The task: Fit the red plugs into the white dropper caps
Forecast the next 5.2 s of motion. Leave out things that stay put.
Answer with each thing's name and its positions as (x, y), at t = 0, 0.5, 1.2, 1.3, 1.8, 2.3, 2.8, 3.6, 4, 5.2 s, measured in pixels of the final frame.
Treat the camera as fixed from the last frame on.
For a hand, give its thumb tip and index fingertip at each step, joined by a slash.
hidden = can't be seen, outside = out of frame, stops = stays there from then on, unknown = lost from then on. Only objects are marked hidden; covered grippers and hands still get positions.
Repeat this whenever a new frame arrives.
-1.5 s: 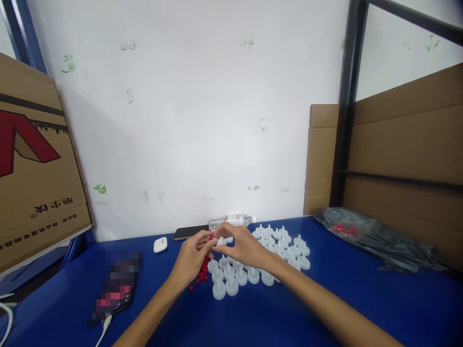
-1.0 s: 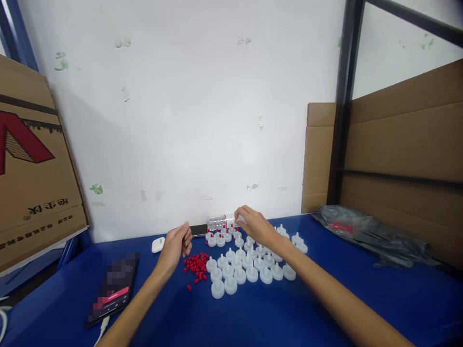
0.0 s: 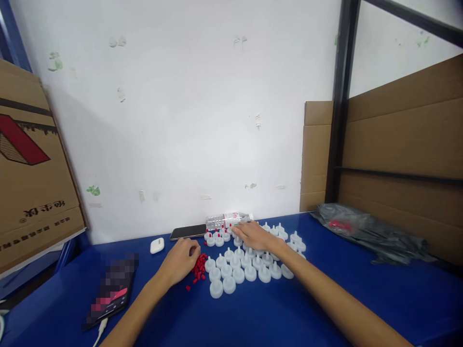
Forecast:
white dropper cap: hidden (216, 241) (239, 229) hidden hidden hidden hidden hidden hidden hidden
white dropper cap: hidden hidden hidden hidden hidden hidden (232, 231) (217, 241) (214, 241) (254, 210)
left hand: (200, 245)/(199, 256) (211, 244)/(209, 247) (202, 240)/(199, 251) (204, 241)/(200, 251) (205, 245)/(205, 252) (204, 246)/(205, 253) (201, 246)/(206, 251) (213, 245)/(209, 250) (210, 239)/(208, 252) (206, 240)/(201, 256)
right hand: (233, 228)/(239, 238) (218, 249)/(215, 245) (237, 227)/(237, 228) (235, 228)/(237, 233) (233, 233)/(241, 241) (233, 232)/(237, 239) (230, 227)/(235, 235) (215, 246)/(212, 241) (215, 244)/(215, 247) (253, 210)/(251, 206)

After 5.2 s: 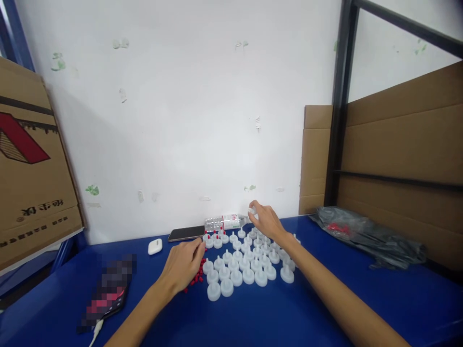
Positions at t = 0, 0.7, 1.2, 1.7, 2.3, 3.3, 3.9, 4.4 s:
white dropper cap: (252, 212) (247, 225) hidden hidden hidden hidden hidden hidden
white dropper cap: (225, 238) (225, 238) (225, 238) (225, 236) (214, 245) hidden hidden hidden
left hand: (204, 242)/(199, 258) (198, 247)/(204, 247) (199, 249)/(205, 251) (199, 243)/(205, 242) (208, 243)/(206, 253) (201, 247)/(202, 251) (201, 248)/(204, 248) (203, 244)/(206, 239)
right hand: (251, 212)/(250, 208) (250, 222)/(249, 229) (232, 229)/(230, 229) (223, 240)/(222, 235) (210, 252)/(208, 245) (228, 233)/(234, 245) (225, 236)/(225, 241) (220, 233)/(216, 239)

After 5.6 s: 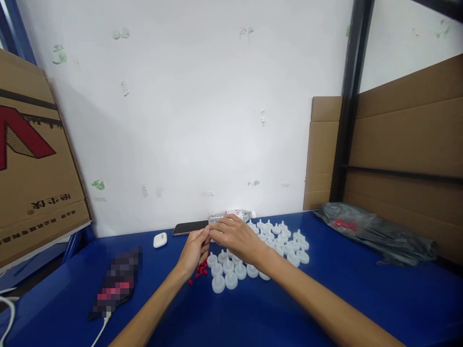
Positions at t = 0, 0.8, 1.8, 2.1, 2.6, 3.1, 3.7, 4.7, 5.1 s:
white dropper cap: (213, 234) (233, 224) hidden hidden hidden hidden hidden hidden hidden
left hand: (212, 225)/(206, 242) (200, 230)/(194, 246) (200, 235)/(198, 249) (201, 239)/(200, 247) (209, 244)/(210, 250) (208, 242)/(209, 249) (202, 240)/(204, 246) (206, 236)/(203, 241) (205, 229)/(201, 245)
right hand: (219, 235)/(213, 239) (232, 229)/(229, 228) (226, 238)/(218, 238) (223, 238)/(222, 241) (221, 240)/(226, 253) (222, 240)/(224, 246) (216, 233)/(217, 241) (216, 238)/(211, 242) (213, 234)/(212, 238)

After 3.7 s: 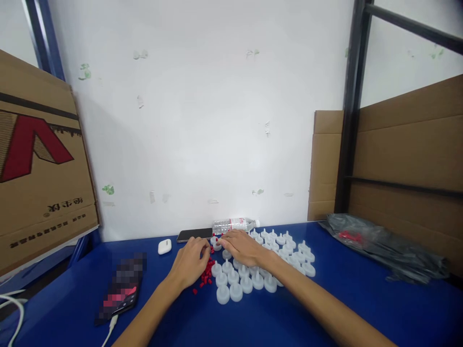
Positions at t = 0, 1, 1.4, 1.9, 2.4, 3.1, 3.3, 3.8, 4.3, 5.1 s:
white dropper cap: (217, 245) (215, 241) (215, 240) (232, 234) hidden hidden hidden hidden hidden hidden
left hand: (207, 247)/(209, 254) (212, 243)/(209, 248) (212, 237)/(207, 252) (204, 244)/(201, 250) (209, 248)/(208, 255) (207, 241)/(210, 252) (206, 237)/(211, 245) (212, 244)/(212, 253) (211, 248)/(212, 254) (217, 249)/(217, 252)
right hand: (222, 241)/(222, 249) (221, 246)/(217, 249) (219, 242)/(218, 246) (229, 234)/(226, 232) (227, 238)/(226, 241) (231, 225)/(232, 237) (227, 231)/(226, 230) (224, 243)/(220, 245) (220, 250)/(224, 260) (222, 236)/(219, 237)

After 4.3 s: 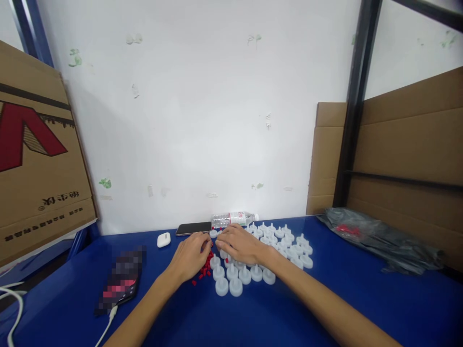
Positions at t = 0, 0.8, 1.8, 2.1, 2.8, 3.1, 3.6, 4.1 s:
white dropper cap: hidden hidden (220, 236) (221, 238) (253, 201) hidden hidden hidden
left hand: (210, 241)/(211, 247) (217, 242)/(216, 246) (216, 241)/(218, 240) (214, 240)/(215, 244) (203, 230)/(201, 246) (209, 239)/(205, 247) (210, 244)/(207, 249) (202, 233)/(205, 236)
right hand: (219, 243)/(223, 253) (221, 230)/(218, 231) (222, 235)/(220, 234) (218, 247)/(213, 236) (251, 203)/(248, 197) (229, 231)/(230, 227) (223, 231)/(225, 237) (218, 222)/(224, 226)

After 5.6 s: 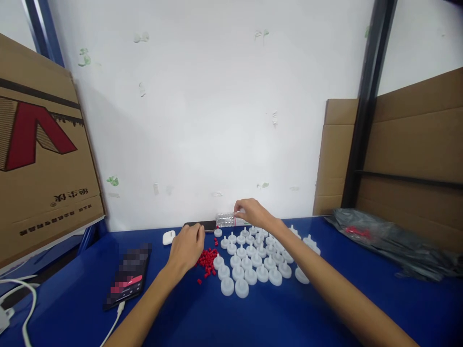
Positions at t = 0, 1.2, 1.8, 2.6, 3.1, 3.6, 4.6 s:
white dropper cap: (218, 232) (218, 233) (211, 226) (213, 226) (245, 214) (240, 226) hidden
left hand: (204, 227)/(202, 238) (205, 235)/(207, 241) (209, 227)/(211, 220) (212, 223)/(214, 238) (205, 231)/(203, 240) (205, 244)/(210, 244) (204, 236)/(210, 240)
right hand: (237, 214)/(238, 214) (214, 236)/(213, 234) (213, 232)/(210, 230) (214, 229)/(212, 231) (239, 214)/(238, 214) (239, 223)/(238, 224) (304, 200)/(295, 209)

